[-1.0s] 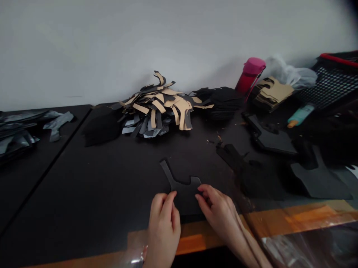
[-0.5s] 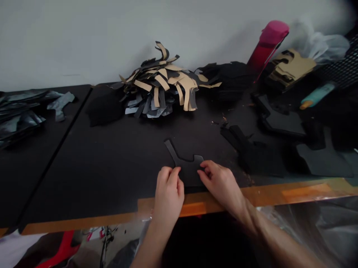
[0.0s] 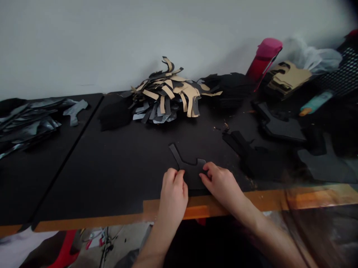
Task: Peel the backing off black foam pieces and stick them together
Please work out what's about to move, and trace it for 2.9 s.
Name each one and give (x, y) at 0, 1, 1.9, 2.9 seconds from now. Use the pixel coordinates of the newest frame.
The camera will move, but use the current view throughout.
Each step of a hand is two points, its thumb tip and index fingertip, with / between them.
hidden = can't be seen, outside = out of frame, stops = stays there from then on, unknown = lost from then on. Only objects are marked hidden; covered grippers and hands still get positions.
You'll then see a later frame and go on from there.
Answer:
black foam piece with a narrow arm: (190, 172) (181, 174) stops
right hand: (203, 174)/(204, 172) (192, 163)/(191, 157) (176, 148)/(177, 147) (170, 146)/(176, 140)

